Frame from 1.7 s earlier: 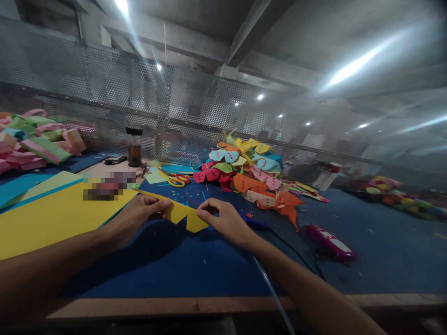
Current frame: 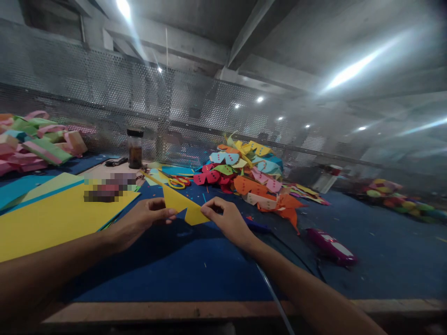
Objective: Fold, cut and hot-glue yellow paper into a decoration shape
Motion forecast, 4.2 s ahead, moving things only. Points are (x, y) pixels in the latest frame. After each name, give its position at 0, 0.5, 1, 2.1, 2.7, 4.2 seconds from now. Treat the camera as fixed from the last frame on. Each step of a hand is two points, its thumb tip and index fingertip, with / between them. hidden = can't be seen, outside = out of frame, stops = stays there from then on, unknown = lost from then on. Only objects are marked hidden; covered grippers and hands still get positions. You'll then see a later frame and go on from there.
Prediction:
folded yellow paper: (183, 203) (186, 195) (178, 202) (190, 247) (185, 257) (184, 260)
left hand: (180, 210)/(180, 208) (179, 208)/(176, 209) (196, 213)/(196, 214) (191, 241)/(180, 247) (199, 224)/(185, 233) (198, 225)/(184, 233)
right hand: (201, 207)/(202, 213) (205, 202)/(206, 207) (201, 212)/(196, 209) (200, 206)/(201, 211) (190, 218)/(195, 222) (191, 219)/(194, 221)

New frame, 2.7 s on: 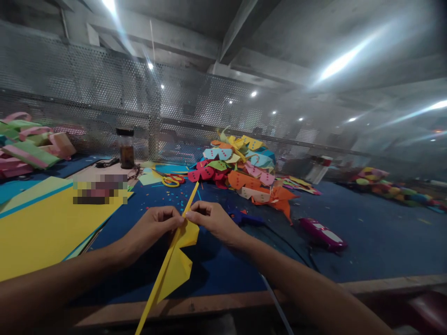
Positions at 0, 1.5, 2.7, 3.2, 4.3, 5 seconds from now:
folded yellow paper: (179, 253) (178, 256) (183, 256) (185, 258) (190, 256) (190, 255)
left hand: (191, 220)/(178, 230) (191, 221)/(177, 230) (184, 218)/(180, 228) (190, 220)/(178, 228) (193, 230)/(183, 239) (191, 222)/(181, 235)

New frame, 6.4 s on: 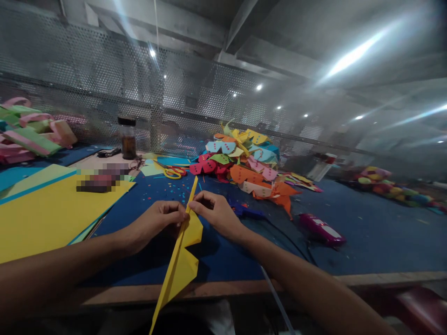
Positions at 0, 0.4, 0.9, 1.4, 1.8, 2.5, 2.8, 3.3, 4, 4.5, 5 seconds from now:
folded yellow paper: (182, 256) (176, 255) (176, 253) (181, 250) (181, 249) (180, 248) (181, 248) (180, 245) stops
left hand: (194, 217)/(184, 223) (191, 215)/(180, 222) (191, 214)/(183, 222) (191, 215)/(181, 219) (188, 209)/(182, 218) (191, 220)/(189, 221) (191, 219)/(190, 212) (196, 225)/(186, 225) (194, 224)/(188, 234) (198, 220)/(190, 230) (199, 221)/(180, 230)
right hand: (186, 203)/(192, 208) (186, 207)/(190, 212) (186, 211)/(187, 215) (188, 213)/(182, 211) (187, 214)/(182, 210) (190, 206)/(187, 211) (188, 206)/(192, 210) (191, 202)/(195, 209) (190, 203)/(195, 212) (192, 201)/(198, 210) (186, 206)/(196, 214)

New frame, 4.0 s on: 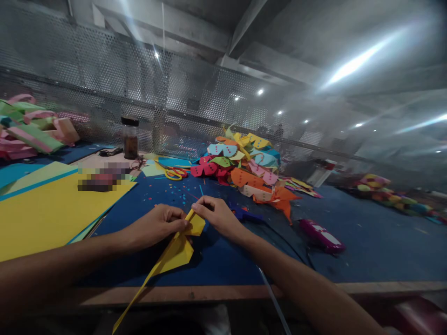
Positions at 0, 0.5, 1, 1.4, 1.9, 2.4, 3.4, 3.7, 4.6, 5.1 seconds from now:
folded yellow paper: (180, 245) (180, 245) (181, 243) (185, 240) (185, 239) (184, 238) (188, 234) (184, 207) (185, 203) (185, 199)
left hand: (194, 226)/(187, 236) (199, 223)/(190, 233) (200, 224)/(180, 232) (199, 224)/(185, 233) (199, 223)/(183, 232) (197, 223)/(183, 232) (198, 225)/(182, 234) (189, 203)/(181, 211) (189, 209)/(180, 214) (188, 203)/(181, 210)
right hand: (191, 205)/(196, 214) (193, 203)/(199, 213) (187, 208)/(196, 216) (193, 200)/(199, 213) (194, 197)/(201, 212) (193, 199)/(198, 215) (203, 189)/(197, 205) (205, 197)/(200, 194) (180, 231)/(179, 226) (181, 228)/(182, 223)

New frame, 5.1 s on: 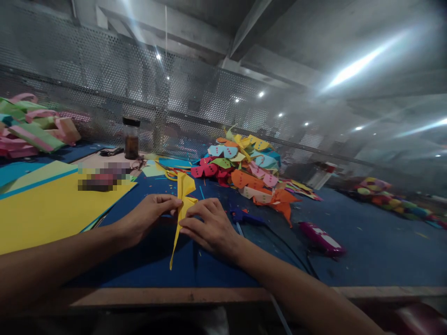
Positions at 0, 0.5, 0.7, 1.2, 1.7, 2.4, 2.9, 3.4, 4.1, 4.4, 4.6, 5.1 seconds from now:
folded yellow paper: (185, 200) (184, 195) (184, 195) (183, 194) (185, 193) (187, 194) (183, 191) (184, 192) (185, 193) stops
left hand: (189, 203)/(181, 211) (189, 206)/(181, 211) (191, 207)/(184, 210) (190, 208)/(188, 207) (190, 207)/(191, 208) (189, 211)/(189, 211) (188, 199)/(182, 208) (188, 203)/(184, 206) (188, 199)/(181, 207) stops
right hand: (180, 229)/(182, 224) (184, 220)/(185, 219) (186, 216)/(187, 217) (187, 213)/(190, 215) (186, 213)/(192, 214) (189, 212)/(192, 215) (195, 201)/(200, 197) (185, 211)/(184, 209) (184, 214)/(183, 209) (184, 216)/(181, 213) (185, 215)/(184, 215) (184, 218)/(184, 222)

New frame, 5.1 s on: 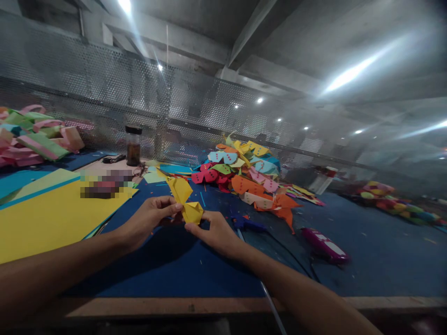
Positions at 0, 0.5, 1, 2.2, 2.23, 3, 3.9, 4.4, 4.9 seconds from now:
left hand: (188, 207)/(180, 214) (186, 203)/(178, 211) (185, 201)/(181, 207) (188, 211)/(183, 217) (188, 210)/(182, 216) (184, 199)/(180, 208) (181, 196)/(177, 203) (180, 192)/(176, 196) (184, 200)/(183, 194)
right hand: (184, 225)/(184, 229) (185, 224)/(186, 229) (186, 225)/(187, 231) (186, 224)/(187, 230) (186, 224)/(188, 230) (185, 220)/(190, 225) (185, 216)/(190, 218) (196, 214)/(189, 218) (199, 199)/(202, 212)

